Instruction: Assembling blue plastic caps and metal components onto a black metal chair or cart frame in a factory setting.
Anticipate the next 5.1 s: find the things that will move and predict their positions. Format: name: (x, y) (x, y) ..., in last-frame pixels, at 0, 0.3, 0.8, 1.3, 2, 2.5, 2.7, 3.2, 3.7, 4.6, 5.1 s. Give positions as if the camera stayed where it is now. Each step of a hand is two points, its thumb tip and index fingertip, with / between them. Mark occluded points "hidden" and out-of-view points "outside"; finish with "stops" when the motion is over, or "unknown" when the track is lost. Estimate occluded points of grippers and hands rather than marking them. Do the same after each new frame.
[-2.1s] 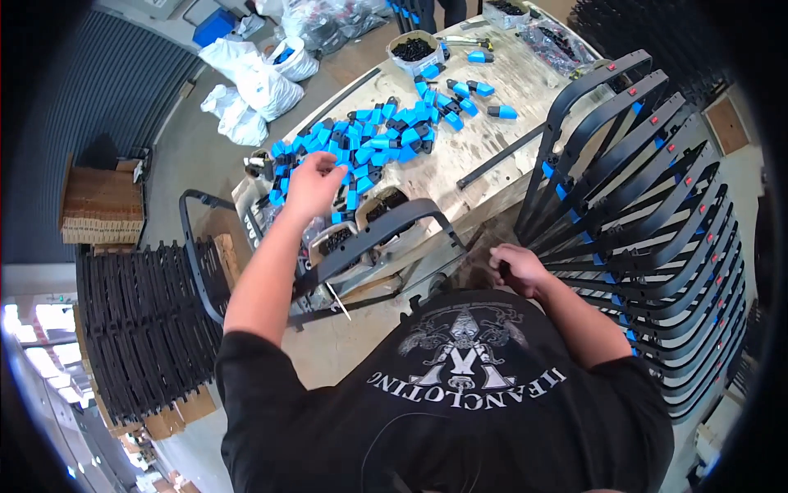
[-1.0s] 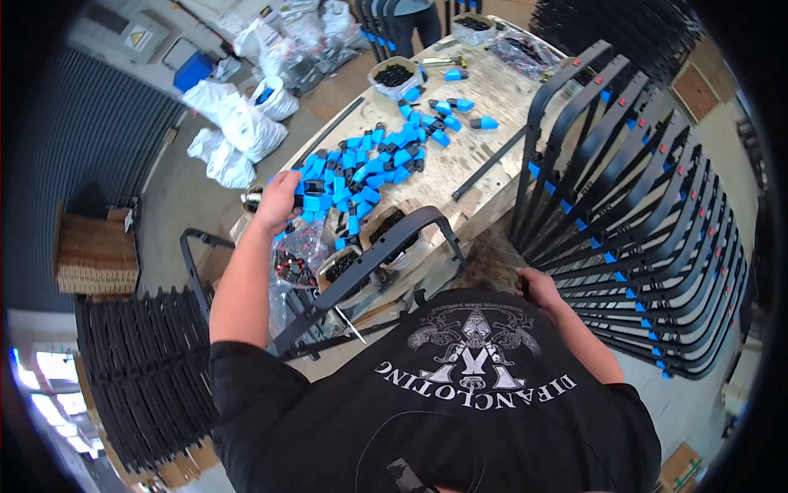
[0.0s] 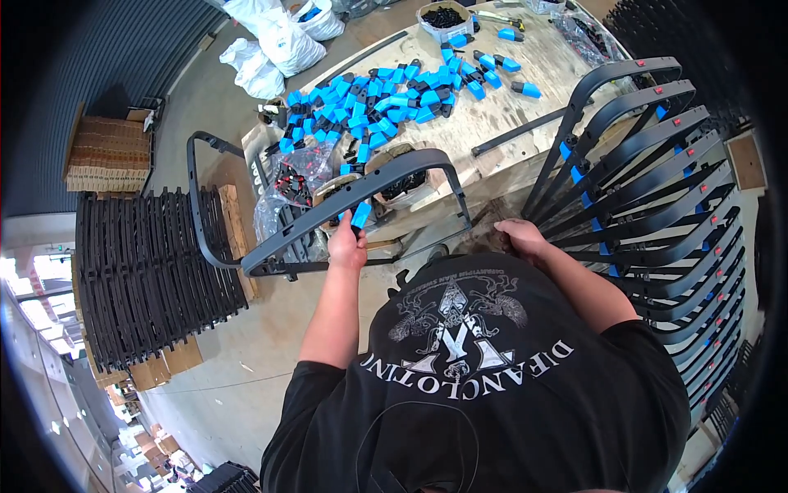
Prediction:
blue and black plastic cap: (361, 217) (414, 235) (463, 224) (447, 223) (459, 225) (440, 221) (462, 227) (470, 221) (471, 215) stops
blue and black plastic cap: (341, 217) (356, 207) stops
handful of black bolts and nuts: (509, 240) (506, 232) (492, 233) (477, 234) (479, 224) (482, 227) (491, 212) (490, 203) (484, 199) hidden hidden
left hand: (341, 210)/(352, 220) (403, 223)/(420, 231) (458, 230)/(452, 190) (441, 221)/(450, 211) (468, 235)/(465, 217) (452, 216)/(452, 219) (469, 221)/(468, 219) (473, 210)/(470, 205) (473, 209)/(469, 203) (474, 216)/(474, 211) (475, 216)/(474, 213)
right hand: (496, 226)/(499, 233) (496, 215)/(502, 228) (466, 218)/(472, 236) (465, 218)/(458, 234) (481, 192)/(459, 210) (472, 220)/(470, 224) (481, 197)/(482, 205) (479, 188)/(486, 198) (473, 184)/(472, 191) (465, 187)/(464, 196) (464, 179)/(471, 199)

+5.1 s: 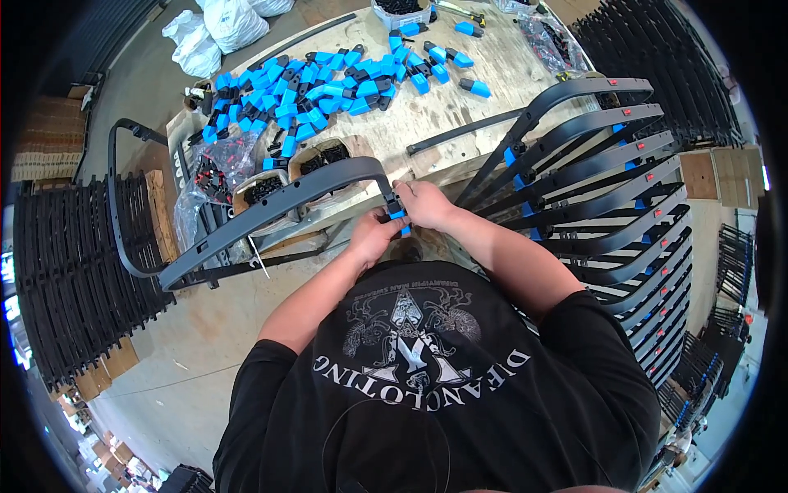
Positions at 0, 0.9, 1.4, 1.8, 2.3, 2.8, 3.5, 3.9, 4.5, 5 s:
blue and black plastic cap: (398, 217) (392, 209) (396, 206) (396, 204) (392, 201) (390, 202) (397, 204) (401, 205) (395, 207) (389, 202)
handful of black bolts and nuts: hidden hidden hidden hidden hidden hidden (418, 231) (421, 234) (393, 225) (374, 219)
left hand: (405, 221)/(404, 217) (405, 221)/(406, 215) (404, 220)/(409, 214) (404, 215)/(408, 212) (397, 214)/(401, 213) (385, 238)/(389, 232) (409, 244)/(411, 222) (402, 234)/(401, 221) (380, 214)/(375, 215) (372, 197)/(373, 215)
right hand: (395, 182)/(402, 202) (390, 213)/(417, 204) (392, 212)/(416, 201) (394, 213)/(418, 200) (388, 211)/(411, 201) (391, 210)/(408, 197) (428, 183)/(392, 214) (408, 217)/(399, 222) (401, 203)/(406, 203) (395, 204)/(402, 197)

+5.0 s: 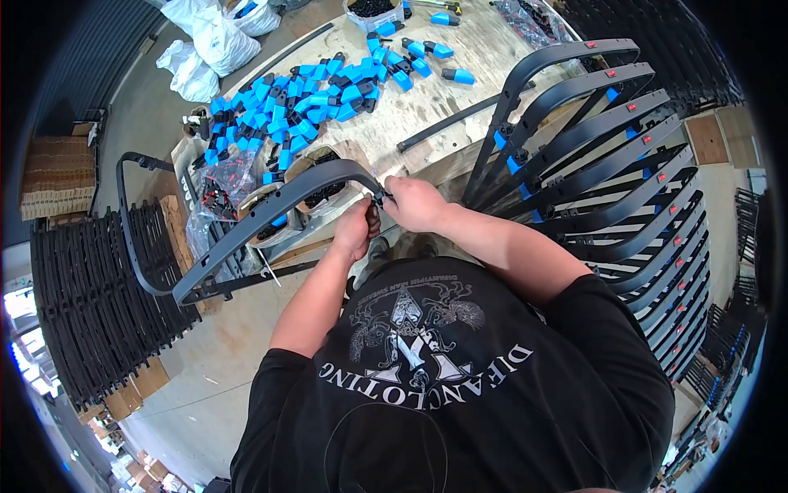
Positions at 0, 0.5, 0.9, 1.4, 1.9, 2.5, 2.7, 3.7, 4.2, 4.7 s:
blue and black plastic cap: (280, 219) (280, 219) (280, 219) (280, 219) (280, 219) (285, 213) (251, 212) (248, 317) (254, 305) (253, 305)
handful of black bolts and nuts: (372, 218) (372, 219) (372, 219) (373, 220) hidden hidden hidden (255, 320) (240, 307) (237, 310)
left hand: (368, 197)/(371, 214) (378, 207)/(374, 208) (358, 196)/(364, 205) (373, 202)/(377, 210) (341, 203)/(341, 199) (286, 214)/(283, 203) (268, 218)/(261, 206) (255, 326)/(251, 314) (237, 300)/(239, 298) (230, 295)/(236, 299)
right hand: (388, 201)/(396, 194) (389, 200)/(398, 193) (389, 201)/(396, 193) (388, 203)/(396, 195) (399, 197)/(407, 192) (422, 265)/(429, 265) (360, 276)/(366, 279) (251, 297)/(247, 307) (253, 309)/(264, 302) (254, 308)/(262, 297)

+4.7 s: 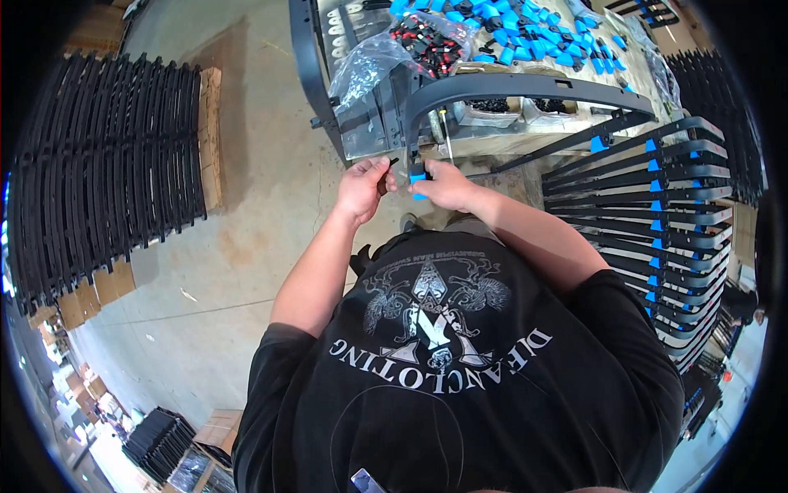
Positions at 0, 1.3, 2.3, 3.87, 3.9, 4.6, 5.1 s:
blue and black plastic cap: (419, 182) (415, 174) (422, 158) (414, 158) stops
left hand: (385, 159)/(388, 169) (400, 165)/(398, 158) (430, 178)/(433, 170) (407, 156)/(396, 164) stops
right hand: (413, 189)/(418, 181) (424, 173)/(418, 171) (442, 173)/(436, 178) (417, 141)/(416, 156) (418, 140)/(417, 155) (418, 141)/(416, 152) (434, 144)/(465, 134)

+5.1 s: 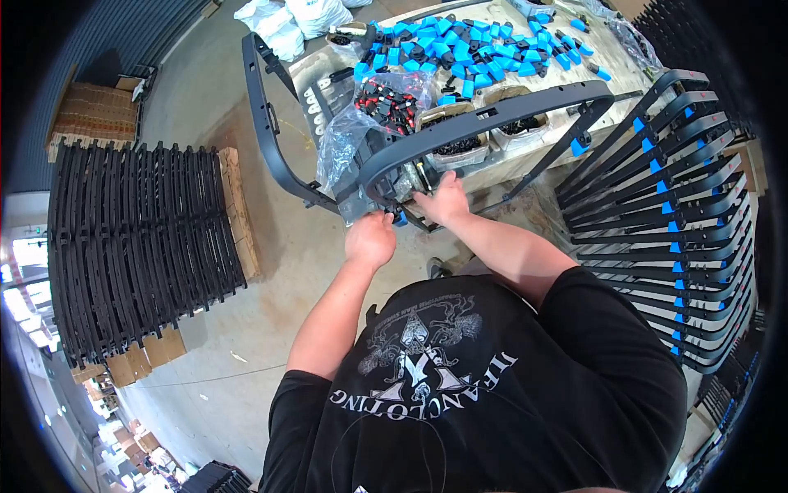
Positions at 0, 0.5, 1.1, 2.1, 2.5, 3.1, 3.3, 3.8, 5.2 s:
yellow and black T-handle tool: (421, 173) (420, 179) (407, 222) (365, 224) (365, 222) (367, 219) (366, 221) (362, 225) (370, 218)
metal ratchet wrench: (414, 180) (433, 191) (444, 224) (467, 229) (461, 233) (410, 222) (417, 256) (408, 256) (416, 227)
left hand: (389, 216)/(382, 223) (390, 217)/(384, 226) (407, 235)/(402, 216) (364, 216)/(364, 217) (371, 219)/(369, 213) (376, 212)/(372, 215) (372, 211)/(368, 214) (373, 214)/(367, 218) (382, 208)/(372, 213)
right hand: (421, 195)/(449, 178) (442, 207)/(439, 198) (451, 240)/(449, 231) (473, 246)/(474, 243) (465, 243)/(465, 238) (412, 232)/(418, 221) (402, 235)/(407, 238) (401, 233)/(408, 234) (414, 233)/(420, 229)

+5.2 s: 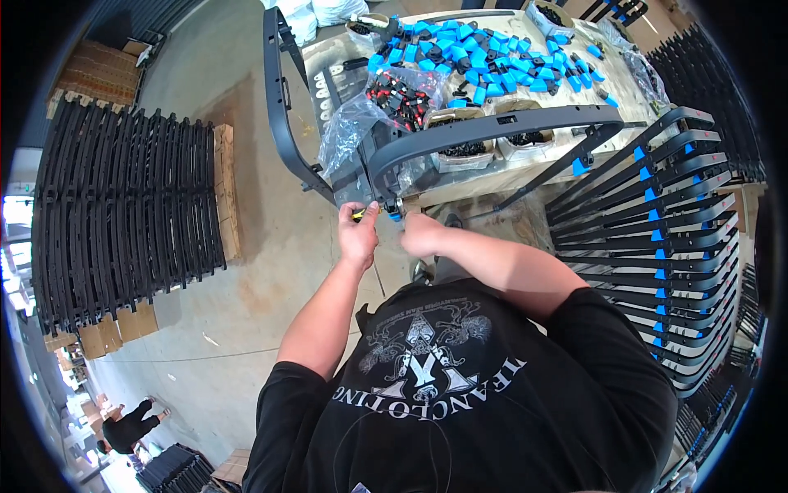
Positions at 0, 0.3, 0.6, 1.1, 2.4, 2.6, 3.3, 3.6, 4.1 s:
yellow and black T-handle tool: (362, 213) (358, 215) (356, 218) (357, 218) (358, 219) (358, 220) (332, 228) (458, 208) (562, 188)
metal ratchet wrench: (408, 226) (407, 252) (404, 253) (400, 226) (406, 239) (404, 239) (487, 219) (490, 247) (513, 172)
left hand: (375, 204)/(364, 208) (369, 206)/(359, 211) (365, 209)/(355, 213) (370, 209)/(361, 214) (382, 237)/(374, 238) (376, 226)/(373, 231) (343, 224)/(342, 227) (455, 225)/(454, 222) (528, 180)/(524, 175)
right hand: (404, 232)/(410, 228) (396, 235)/(401, 234) (390, 239)/(395, 247) (403, 226)/(411, 217) (393, 262)/(411, 242) (388, 267)/(407, 247) (481, 236)/(482, 229) (476, 221)/(464, 218) (557, 192)/(547, 182)

